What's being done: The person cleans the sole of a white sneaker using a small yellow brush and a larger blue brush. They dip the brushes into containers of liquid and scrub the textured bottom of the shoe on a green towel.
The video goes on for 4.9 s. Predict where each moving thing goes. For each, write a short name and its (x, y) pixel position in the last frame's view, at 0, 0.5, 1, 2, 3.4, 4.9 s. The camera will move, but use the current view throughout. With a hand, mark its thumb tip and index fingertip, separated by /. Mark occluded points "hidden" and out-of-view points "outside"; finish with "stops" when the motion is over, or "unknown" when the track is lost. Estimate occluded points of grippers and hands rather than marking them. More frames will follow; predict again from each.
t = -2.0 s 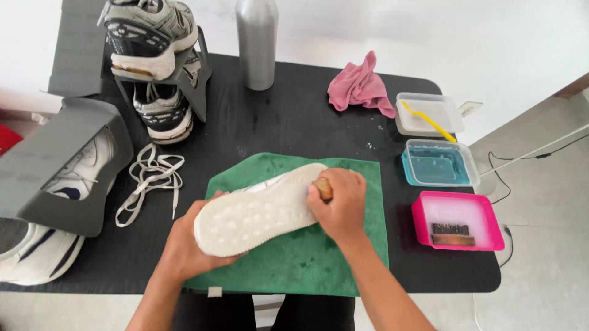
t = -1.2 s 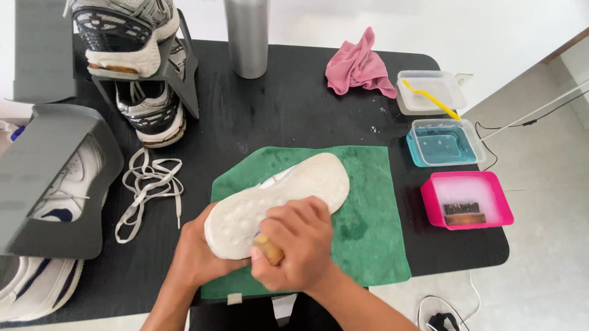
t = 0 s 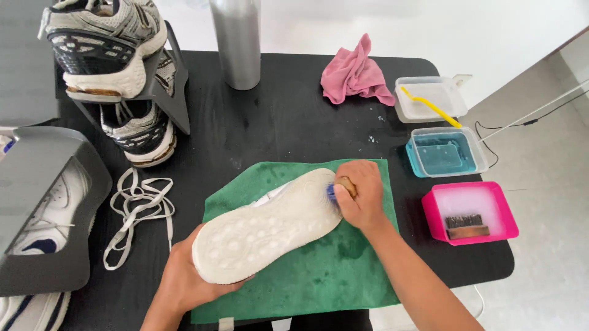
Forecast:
white sneaker with navy trim: (267, 226) (270, 228) (268, 231) (269, 227) (266, 229) (274, 237)
wooden brush with blue bristles: (342, 188) (333, 176) (316, 181) (335, 200) (344, 168) (354, 172)
left hand: (248, 277)/(227, 226) (240, 281)/(224, 227) (240, 280)/(223, 227) (245, 277)/(224, 223) (227, 279)/(215, 232) (232, 265)/(222, 220)
right hand: (339, 183)/(336, 184) (331, 168)/(327, 172) (315, 172)/(308, 167) (332, 192)/(328, 194) (338, 142)/(338, 153) (348, 160)/(355, 146)

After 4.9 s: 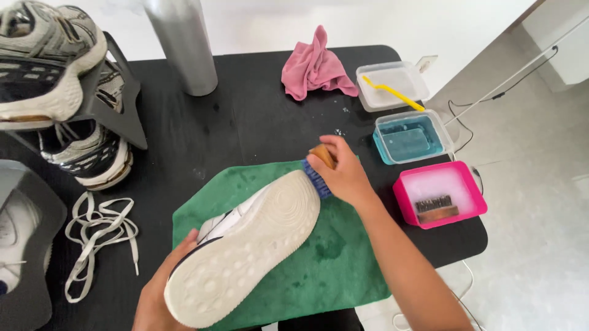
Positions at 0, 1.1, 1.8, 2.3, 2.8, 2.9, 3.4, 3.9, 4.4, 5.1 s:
white sneaker with navy trim: (247, 245) (248, 253) (244, 263) (246, 260) (245, 263) (251, 262) (246, 257) (247, 256) (249, 254) (251, 244)
wooden brush with blue bristles: (319, 168) (297, 176) (272, 196) (259, 203) (256, 215) (280, 186) (273, 200) (276, 215) (272, 230) (307, 184)
left hand: (204, 281)/(190, 235) (228, 306)/(199, 252) (231, 307)/(201, 260) (232, 309)/(202, 261) (227, 312)/(204, 265) (227, 315)/(207, 266) (226, 302)/(204, 260) (232, 310)/(205, 258) (234, 309)/(203, 260) (230, 305)/(197, 256)
right hand: (310, 158)/(319, 142) (291, 174)/(296, 149) (269, 190)/(270, 181) (258, 207)/(256, 199) (257, 210)/(251, 201) (278, 184)/(275, 175) (268, 203)/(267, 191) (271, 212)/(269, 202) (272, 229)/(271, 215) (306, 177)/(308, 173)

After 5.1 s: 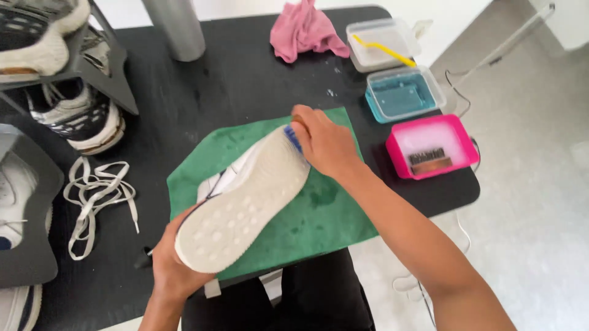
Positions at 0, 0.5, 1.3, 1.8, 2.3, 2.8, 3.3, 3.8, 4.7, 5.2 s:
white sneaker with navy trim: (245, 199) (244, 206) (239, 206) (238, 206) (240, 201) (238, 199) (230, 199) (237, 196) (239, 194) (233, 204)
wooden brush with blue bristles: (296, 137) (289, 150) (298, 162) (282, 190) (291, 188) (276, 198) (245, 202) (209, 289) (181, 289) (216, 202)
left hand: (227, 255)/(192, 209) (232, 260)/(195, 208) (232, 258)/(189, 207) (236, 257)/(195, 209) (238, 256)/(197, 209) (233, 254)/(197, 207) (228, 255)/(190, 203) (222, 251)/(193, 204) (215, 254)/(197, 213) (230, 253)/(195, 207)
right hand: (295, 128)/(297, 127) (284, 134)/(287, 118) (285, 160)/(295, 154) (268, 192)/(275, 191) (278, 191)/(279, 195) (265, 198)/(272, 194) (225, 226)/(246, 178) (216, 326)/(182, 263) (189, 317)/(145, 275) (187, 231)/(202, 183)

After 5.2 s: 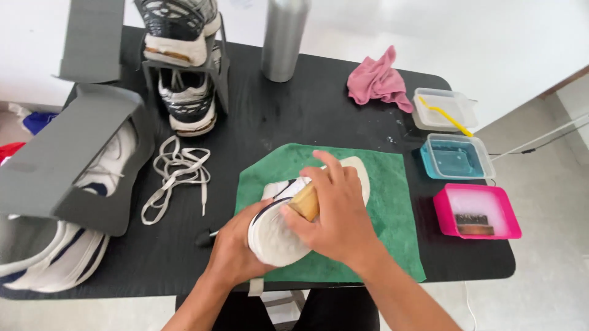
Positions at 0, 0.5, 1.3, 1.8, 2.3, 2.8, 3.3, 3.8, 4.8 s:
white sneaker with navy trim: (299, 210) (301, 215) (265, 234) (270, 229) (277, 224) (284, 217) (301, 207) (306, 206) (309, 206)
wooden brush with blue bristles: (308, 200) (344, 174) (367, 163) (367, 171) (348, 194) (360, 184) (366, 178) (349, 197) (374, 191)
left hand: (284, 254)/(267, 202) (284, 255)/(271, 202) (219, 234)/(227, 223) unknown
right hand: (280, 219)/(297, 181) (330, 180)/(345, 163) (358, 165)/(367, 154) (357, 170)/(369, 161) (338, 195)/(349, 174) (350, 182)/(357, 175) (360, 177)/(369, 172) (340, 195)/(352, 189) (362, 194)/(381, 180)

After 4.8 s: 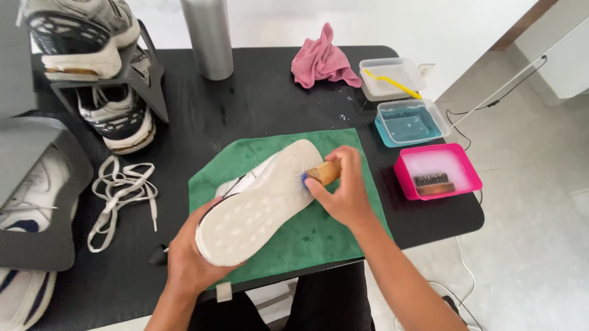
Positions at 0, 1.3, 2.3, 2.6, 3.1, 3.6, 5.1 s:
white sneaker with navy trim: (260, 202) (264, 163) (254, 144) (255, 150) (256, 150) (257, 144) (256, 144)
wooden brush with blue bristles: (322, 174) (299, 124) (310, 118) (300, 134) (313, 121) (320, 112) (307, 111)
left hand: (247, 253)/(214, 201) (247, 210)/(228, 152) (236, 188)/(229, 133) (239, 191)/(233, 143) (238, 193)/(230, 142) (238, 189)/(229, 140) (235, 188)/(228, 143)
right hand: (310, 179)/(327, 161) (290, 125)/(298, 111) (303, 119)/(304, 111) (296, 133)/(297, 125) (308, 123)/(307, 117) (315, 114)/(315, 111) (305, 100)/(310, 105)

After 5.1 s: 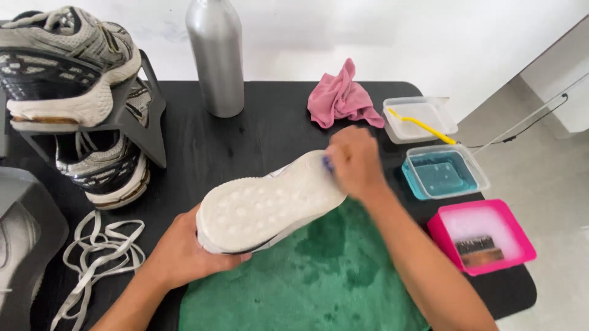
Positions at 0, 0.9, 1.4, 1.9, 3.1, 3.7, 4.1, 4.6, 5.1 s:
white sneaker with navy trim: (272, 202) (265, 214) (271, 204) (270, 206) (271, 205) (272, 206) (272, 205) (271, 204) (267, 200)
wooden brush with blue bristles: (334, 163) (298, 187) (316, 176) (319, 194) (311, 285) (317, 225) (326, 209) (354, 187) (344, 194)
right hand: (333, 149)/(338, 155) (291, 182)/(291, 171) (317, 167)/(315, 170) (310, 194)/(319, 184) (304, 271)/(318, 270) (311, 216)/(313, 213) (326, 203)/(325, 202) (352, 177)/(346, 180) (346, 184)/(341, 188)

